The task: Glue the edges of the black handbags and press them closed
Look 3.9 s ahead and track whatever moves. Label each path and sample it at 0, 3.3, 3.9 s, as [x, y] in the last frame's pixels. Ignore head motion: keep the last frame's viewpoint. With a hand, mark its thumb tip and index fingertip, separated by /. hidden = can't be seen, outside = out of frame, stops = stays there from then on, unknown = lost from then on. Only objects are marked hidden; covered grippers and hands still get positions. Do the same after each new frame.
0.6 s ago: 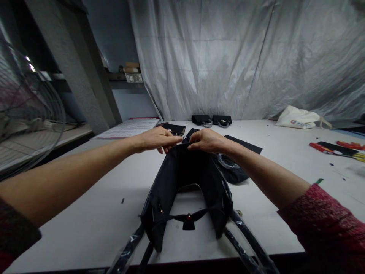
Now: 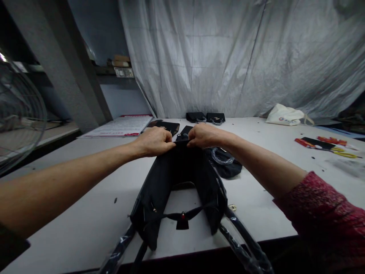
black handbag with wrapped handles: [181, 175] [194, 172] [176, 180]
left hand: [174, 144]/[168, 148] [146, 168]/[167, 174] [150, 179]/[153, 177]
right hand: [188, 146]/[191, 145] [210, 151]/[211, 155] [207, 161]/[206, 155]

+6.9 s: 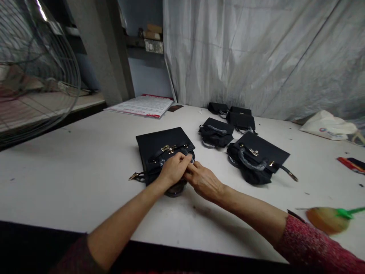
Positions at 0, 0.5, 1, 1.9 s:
black handbag with wrapped handles: [164, 152] [190, 173] [255, 170] [230, 178]
left hand: [192, 155]/[189, 163] [199, 163]/[199, 162] [217, 138]/[241, 148] unknown
right hand: [191, 177]/[184, 178] [239, 203]/[236, 184] [303, 211]/[287, 191] [306, 211]/[291, 198]

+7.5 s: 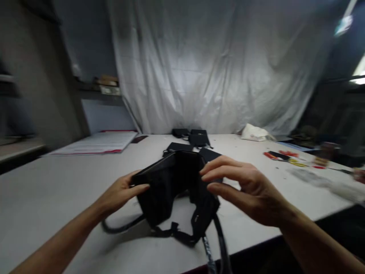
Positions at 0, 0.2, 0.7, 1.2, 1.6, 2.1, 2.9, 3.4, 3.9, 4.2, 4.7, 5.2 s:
black handbag with wrapped handles: [178, 186] [173, 189] [180, 187] [182, 192] [182, 192] [185, 190] [182, 195] [183, 198] stops
left hand: [147, 187]/[151, 174] [146, 182]/[151, 173] [153, 178]/[157, 169] [156, 177]/[159, 170] [157, 177]/[162, 171] [161, 174]/[164, 172] [147, 172]/[147, 176] [147, 174]/[147, 177] [149, 174]/[149, 178] [150, 174]/[151, 178] [156, 176]/[154, 179] [160, 175]/[156, 176]
right hand: [207, 189]/[199, 186] [183, 169]/[181, 174] [175, 162]/[173, 163] [160, 174]/[159, 171] [159, 170]/[162, 171] [163, 168]/[166, 171] [176, 165]/[173, 164] [167, 172]/[165, 168] [168, 170]/[171, 169] [168, 168]/[172, 168] [171, 167]/[173, 168] [172, 166]/[174, 169]

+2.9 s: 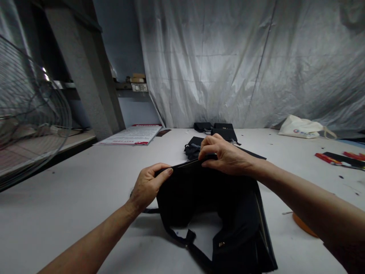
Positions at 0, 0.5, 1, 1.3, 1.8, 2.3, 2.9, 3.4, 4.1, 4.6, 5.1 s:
black handbag with wrapped handles: [212, 202] [214, 206] [214, 205] [215, 204] [217, 205] [217, 205] [213, 196] [214, 196] [212, 194] [212, 197] [214, 198]
left hand: [173, 169]/[173, 172] [173, 171]/[173, 175] [175, 172]/[175, 175] [177, 172]/[177, 176] [183, 175]/[180, 177] [187, 174]/[182, 174] [192, 165]/[192, 166] [192, 165]/[193, 167] [192, 165]/[199, 165] stops
right hand: [204, 164]/[201, 163] [194, 172]/[192, 167] [195, 169]/[199, 169] [196, 167]/[200, 168] [198, 166]/[201, 168] [200, 165]/[202, 169] [219, 152]/[219, 152] [217, 157]/[221, 161] [219, 156]/[221, 159] [210, 159]/[214, 159] [214, 158]/[217, 161]

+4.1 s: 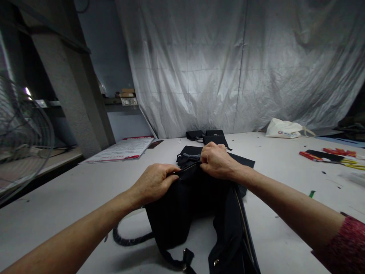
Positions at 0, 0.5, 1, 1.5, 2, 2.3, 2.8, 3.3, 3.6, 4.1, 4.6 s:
left hand: [178, 177]/[186, 176] [178, 177]/[185, 176] [179, 176]/[184, 178] [179, 176]/[184, 179] [185, 176]/[185, 180] [193, 172]/[188, 176] [185, 175]/[178, 179] [187, 175]/[181, 179] [188, 175]/[181, 179] [189, 175]/[183, 177] [196, 170]/[198, 171]
right hand: [205, 165]/[207, 168] [196, 168]/[200, 168] [200, 167]/[203, 170] [199, 167]/[202, 170] [201, 166]/[202, 170] [199, 166]/[200, 167] [201, 168]/[204, 167] [200, 170]/[200, 165] [200, 171]/[198, 165] [200, 169]/[196, 165] [204, 164]/[208, 164]

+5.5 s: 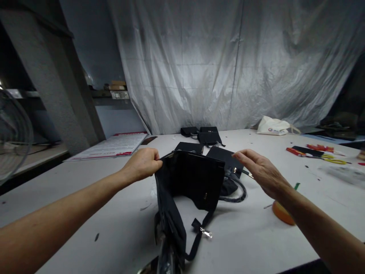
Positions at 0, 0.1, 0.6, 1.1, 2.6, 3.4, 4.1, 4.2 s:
left hand: [160, 161]/[157, 164] [159, 164]/[157, 164] [184, 157]/[190, 154] [188, 154]/[186, 155] [188, 154]/[186, 155] [179, 154]/[178, 154] [176, 154]/[174, 156] [175, 154]/[174, 156]
right hand: [235, 154]/[233, 158] [231, 160]/[230, 157] [217, 165]/[216, 164] [217, 164]/[216, 164] [198, 158]/[197, 158] [192, 157]/[192, 157] stops

